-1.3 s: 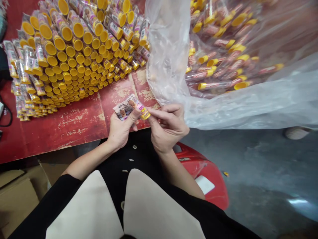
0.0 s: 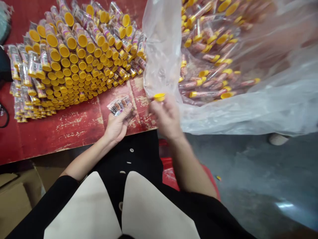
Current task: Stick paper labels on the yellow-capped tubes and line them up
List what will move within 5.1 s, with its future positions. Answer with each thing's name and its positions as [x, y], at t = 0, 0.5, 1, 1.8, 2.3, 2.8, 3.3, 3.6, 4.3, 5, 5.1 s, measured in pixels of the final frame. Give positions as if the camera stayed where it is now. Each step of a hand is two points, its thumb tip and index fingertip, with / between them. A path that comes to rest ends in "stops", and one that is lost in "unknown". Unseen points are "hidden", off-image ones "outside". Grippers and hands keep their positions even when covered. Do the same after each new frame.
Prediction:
stack of printed labels: [119, 106] [118, 112] [120, 113] [122, 111] [121, 109] [107, 105] [118, 106] [122, 109] [112, 109] [118, 111] [118, 110]
yellow-capped tube: [158, 101] [152, 110] [155, 109] [141, 116] [135, 111] [107, 26] hidden hidden hidden hidden hidden
yellow-capped tube: hidden hidden hidden hidden hidden hidden hidden [142, 106] [139, 118] [139, 116] [143, 115]
left hand: [132, 105]/[128, 104] [127, 101]/[124, 106] [128, 103]/[128, 108] [139, 111]/[135, 112] [137, 108]/[133, 110] [117, 98]/[118, 99] [124, 99]/[129, 100] [129, 101]/[131, 100] [117, 98]/[120, 102] [133, 109]/[129, 112] [136, 112]/[131, 113]
right hand: [152, 102]/[151, 98] [138, 106]/[138, 111] [155, 115]/[161, 99] [149, 123]/[149, 110] [141, 116]/[142, 108] [120, 28]/[116, 20] [194, 79]/[200, 78] [143, 109]/[137, 103] [140, 126]/[145, 110] [149, 126]/[150, 110] [150, 124]/[150, 108]

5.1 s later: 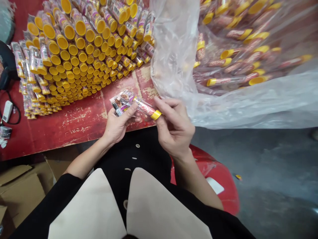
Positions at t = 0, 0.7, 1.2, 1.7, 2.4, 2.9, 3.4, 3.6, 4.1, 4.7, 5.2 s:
stack of printed labels: [121, 104] [128, 109] [119, 97] [123, 97] [120, 102] [118, 103] [118, 102] [116, 100] [128, 107] [128, 104] [115, 101]
yellow-capped tube: [147, 108] [144, 106] outside outside outside outside outside outside outside hidden hidden
yellow-capped tube: hidden hidden hidden hidden [154, 96] [151, 108] [148, 106] [145, 106] [147, 105] [146, 100] outside
left hand: [139, 105]/[135, 107] [149, 117]/[144, 112] [121, 88]/[127, 91] [126, 89]/[132, 89] [131, 91]/[129, 92] [126, 90]/[127, 90] [133, 95]/[129, 94] [133, 96]/[129, 94] [147, 110]/[141, 104] [149, 109]/[142, 102] [121, 92]/[124, 88]
right hand: [156, 118]/[155, 100] [153, 112]/[156, 104] [119, 3]/outside unknown

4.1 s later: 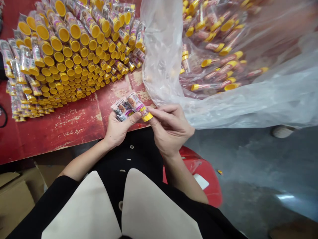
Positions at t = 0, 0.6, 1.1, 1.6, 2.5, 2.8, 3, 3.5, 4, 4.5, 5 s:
stack of printed labels: [122, 110] [122, 106] [110, 103] [118, 106] [116, 111] [113, 110] [112, 110] [116, 111] [117, 109] [117, 105] [104, 104]
yellow-capped tube: [141, 108] [139, 103] [101, 4] hidden hidden hidden hidden hidden hidden hidden hidden
yellow-capped tube: hidden hidden hidden hidden [163, 109] [157, 111] [153, 114] [156, 109] [139, 112] [135, 106] outside
left hand: [141, 112]/[135, 107] [142, 111]/[135, 104] [115, 94]/[118, 91] [125, 95]/[123, 98] [118, 95]/[118, 101] [123, 99]/[119, 102] [120, 98]/[118, 103] [124, 100]/[125, 105] [128, 102]/[127, 106] [129, 99]/[128, 101] [111, 95]/[113, 92]
right hand: [148, 115]/[150, 107] [145, 110]/[148, 106] [116, 12]/[115, 10] unknown

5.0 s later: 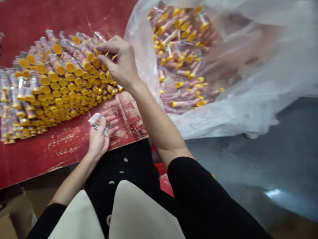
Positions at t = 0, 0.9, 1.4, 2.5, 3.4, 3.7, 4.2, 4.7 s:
stack of printed labels: [100, 124] [113, 127] [114, 130] [118, 131] [106, 123] [113, 121] [120, 123] [118, 122]
yellow-capped tube: hidden [141, 125] [152, 129] [133, 130] hidden hidden hidden hidden
left hand: [106, 117]/[108, 113] [119, 119]/[119, 119] [118, 119]/[120, 125] [136, 131]/[130, 128] [110, 114]/[108, 117] [122, 112]/[119, 114] [124, 113]/[129, 112] [126, 114]/[124, 114]
right hand: [109, 54]/[105, 49] [126, 124]/[128, 121] [157, 131]/[153, 115] [140, 135]/[140, 128] [171, 72]/[167, 72] [199, 85]/[196, 80] [130, 126]/[134, 120] [132, 120]/[132, 119]

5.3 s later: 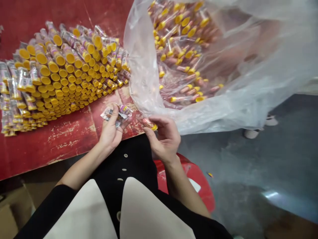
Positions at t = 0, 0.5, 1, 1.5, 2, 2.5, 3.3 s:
stack of printed labels: [113, 115] [116, 115] [121, 115] [124, 114] [120, 119] [121, 117] [117, 119]
yellow-capped tube: [148, 123] [147, 120] [145, 128] [149, 134] [158, 124] [146, 124] [131, 115]
left hand: [119, 104]/[119, 107] [129, 109]/[124, 107] [132, 106]/[127, 104] [129, 102]/[129, 102] [128, 108]/[127, 108] [135, 112]/[132, 111] [131, 115]/[124, 103]
right hand: [147, 129]/[152, 117] [148, 127]/[151, 116] [141, 117]/[139, 116] [149, 124]/[143, 126] [166, 125]/[167, 119] [149, 136]/[157, 124] [139, 120]/[139, 114]

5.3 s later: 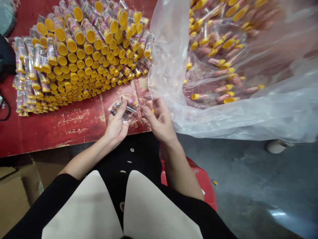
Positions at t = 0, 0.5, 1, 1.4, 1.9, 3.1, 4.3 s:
stack of printed labels: [120, 110] [127, 114] [126, 114] [128, 115] [130, 113] [134, 116] [136, 105]
yellow-capped tube: hidden [155, 119] [160, 120] [156, 123] [150, 120] [147, 113] hidden
left hand: [127, 98]/[128, 103] [132, 102]/[134, 106] [131, 102]/[135, 106] [137, 104]/[140, 109] [138, 104]/[143, 108] [154, 122]/[149, 120] [149, 102]/[142, 101]

